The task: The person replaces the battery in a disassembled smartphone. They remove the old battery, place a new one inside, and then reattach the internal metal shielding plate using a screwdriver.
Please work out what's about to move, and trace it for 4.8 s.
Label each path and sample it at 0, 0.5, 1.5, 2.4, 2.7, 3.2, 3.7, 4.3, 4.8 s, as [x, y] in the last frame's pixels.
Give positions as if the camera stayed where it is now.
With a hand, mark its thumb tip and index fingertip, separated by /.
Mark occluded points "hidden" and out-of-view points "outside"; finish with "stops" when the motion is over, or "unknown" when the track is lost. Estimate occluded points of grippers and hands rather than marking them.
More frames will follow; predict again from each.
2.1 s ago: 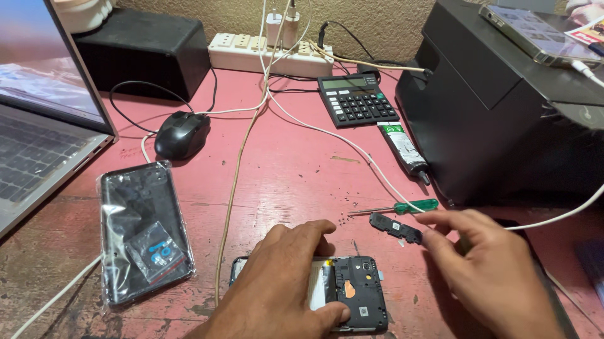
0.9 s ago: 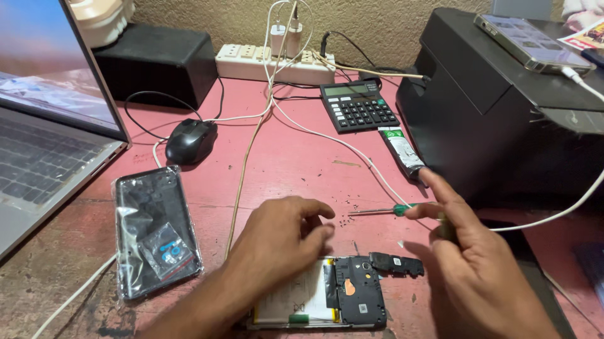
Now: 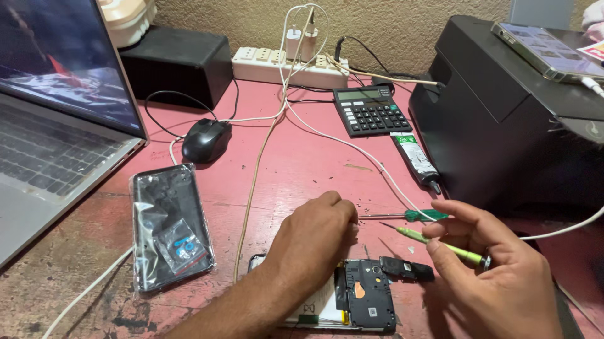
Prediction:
lime green precision screwdriver: [442, 246] [457, 242] [399, 240] [395, 229] [383, 226] [384, 224] [367, 238] [363, 236] [370, 231]
left hand: [355, 233]/[347, 226] [381, 261]/[375, 251] [333, 276]/[335, 260] [342, 255]/[353, 227] [324, 255]/[361, 186] [331, 261]/[356, 187] [336, 266]/[348, 185] [349, 293]/[325, 194] [349, 291]/[318, 193]
right hand: [433, 242]/[436, 204] [453, 248]/[508, 203] [380, 253]/[402, 200] [377, 241]/[416, 182] [366, 242]/[397, 180] [369, 240]/[396, 179] [350, 254]/[361, 206] [354, 258]/[337, 199] [354, 246]/[353, 189]

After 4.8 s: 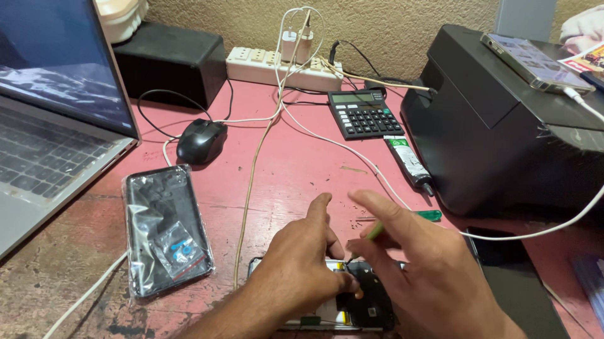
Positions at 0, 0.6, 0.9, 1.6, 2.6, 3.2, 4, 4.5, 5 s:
black plastic phone cover plate: [404, 271] [404, 271] [396, 273] [431, 261] [431, 261] [431, 261] [431, 261] [431, 261] hidden
lime green precision screwdriver: [374, 233] [423, 209] [424, 253] [406, 292] [407, 253] [383, 226] [394, 245] [380, 281] [390, 277]
left hand: [352, 291]/[319, 195] [353, 292]/[328, 198] [353, 288]/[359, 260] [351, 284]/[357, 263] [278, 302]/[311, 293] [343, 317]/[296, 289] [331, 308]/[298, 296] [330, 313]/[298, 295] [329, 285]/[301, 288]
right hand: [358, 247]/[358, 191] [417, 215]/[445, 155] [398, 266]/[399, 260] [376, 327]/[352, 274] [383, 275]/[368, 247] [357, 232]/[359, 226] [386, 257]/[379, 245] [358, 292]/[348, 284] [369, 299]/[354, 281]

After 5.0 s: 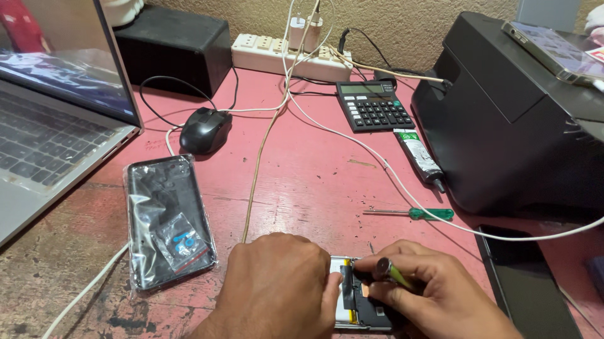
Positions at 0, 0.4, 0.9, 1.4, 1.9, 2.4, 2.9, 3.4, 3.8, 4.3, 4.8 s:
lime green precision screwdriver: [398, 276] [409, 235] [394, 238] [397, 239] [415, 235] [423, 238] [425, 241] [443, 251] [440, 256] [425, 257] [401, 248]
left hand: [336, 284]/[305, 286] [342, 293]/[307, 288] [342, 292]/[310, 289] [341, 290]/[311, 289] [339, 317]/[341, 291] [345, 312]/[347, 285] [355, 291]/[352, 270] [353, 287]/[361, 265] [359, 280]/[363, 267] [345, 305]/[357, 273] [329, 323]/[355, 282]
right hand: [376, 298]/[360, 279] [407, 234]/[435, 177] [380, 240]/[410, 192] [389, 239]/[417, 191] [405, 231]/[441, 188] [412, 237]/[448, 194] [411, 240]/[453, 196] [418, 252]/[487, 213] [413, 259]/[484, 223] [386, 266]/[459, 213] [377, 269]/[420, 208]

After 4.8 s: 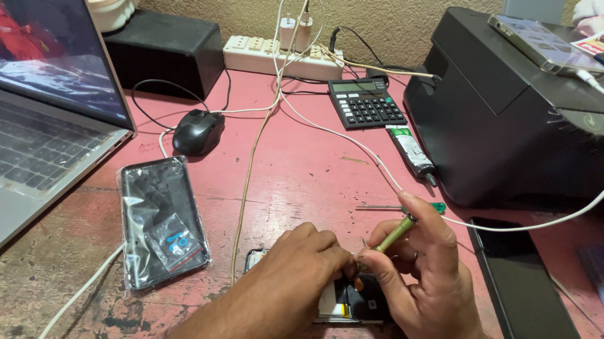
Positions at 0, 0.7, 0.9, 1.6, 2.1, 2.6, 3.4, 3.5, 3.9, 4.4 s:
lime green precision screwdriver: [390, 240] [380, 254] [384, 253] [382, 248] [383, 248] [427, 225] [384, 233] [396, 255] [393, 305] [394, 315]
left hand: [322, 316]/[347, 275] [342, 329]/[335, 232] [334, 336]/[335, 267] [349, 322]/[332, 288] [349, 327]/[342, 278] [336, 333]/[341, 282] [337, 334]/[341, 287] [336, 334]/[343, 282] [337, 330]/[347, 282] [333, 317]/[340, 282]
right hand: [368, 261]/[406, 200] [358, 266]/[361, 216] [356, 262]/[355, 209] [364, 264]/[361, 208] [359, 267]/[359, 204] [428, 227]/[438, 170] [374, 239]/[373, 235] [380, 275]/[379, 273] [380, 318]/[365, 309] [376, 325]/[358, 297]

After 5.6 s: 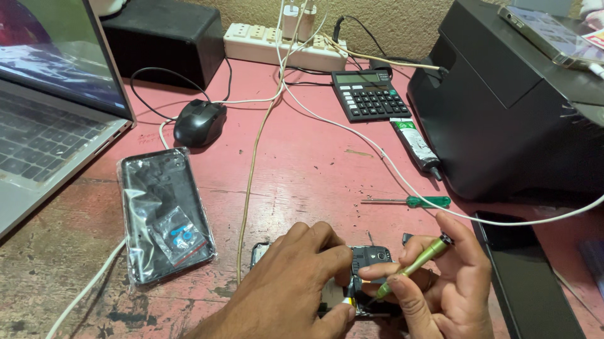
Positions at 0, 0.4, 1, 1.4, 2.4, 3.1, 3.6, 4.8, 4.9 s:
lime green precision screwdriver: [412, 267] [422, 263] [416, 275] [393, 296] [405, 295] [385, 312] [375, 315] [304, 296] [301, 297]
left hand: [348, 315]/[349, 278] [357, 310]/[347, 275] [351, 313]/[352, 275] [334, 327]/[354, 275] [327, 316]/[346, 285] [321, 314]/[343, 286] [297, 292]/[338, 283] [300, 275]/[339, 221] [299, 272]/[341, 220]
right hand: [394, 279]/[437, 220] [408, 273]/[457, 215] [391, 292]/[432, 246] [384, 318]/[389, 264] [388, 305]/[389, 250] [384, 324]/[372, 301] [373, 328]/[360, 305] [305, 311]/[306, 297] [301, 312]/[304, 298]

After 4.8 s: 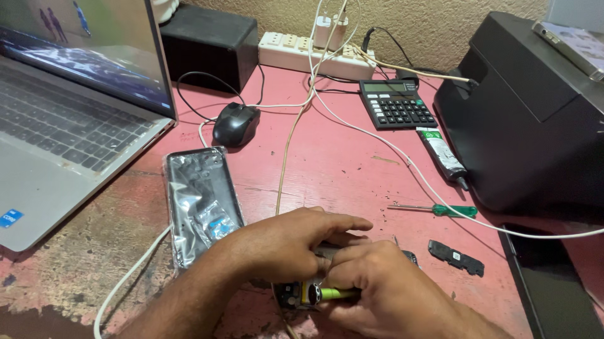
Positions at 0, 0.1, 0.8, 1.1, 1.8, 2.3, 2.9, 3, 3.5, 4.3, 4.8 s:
lime green precision screwdriver: [332, 294] [329, 294] [392, 244] [430, 225] [447, 222] [416, 243] [443, 229] [447, 233] [438, 250] [436, 244] [439, 244]
left hand: [328, 273]/[367, 224] [327, 270]/[369, 223] [327, 277]/[368, 221] [331, 270]/[367, 214] [390, 294]/[385, 243] [391, 325]/[379, 264] [394, 321]/[412, 274] [397, 322]/[409, 272] [405, 324]/[408, 278] [404, 323]/[411, 274] [404, 325]/[412, 272]
right hand: [333, 308]/[334, 295] [329, 308]/[332, 295] [381, 256]/[373, 255] [405, 230]/[403, 229] [426, 231]/[419, 236] [397, 252]/[392, 255] [417, 237]/[418, 252] [420, 242]/[422, 257] [419, 259]/[409, 256] [414, 255]/[412, 260] [418, 258]/[411, 258]

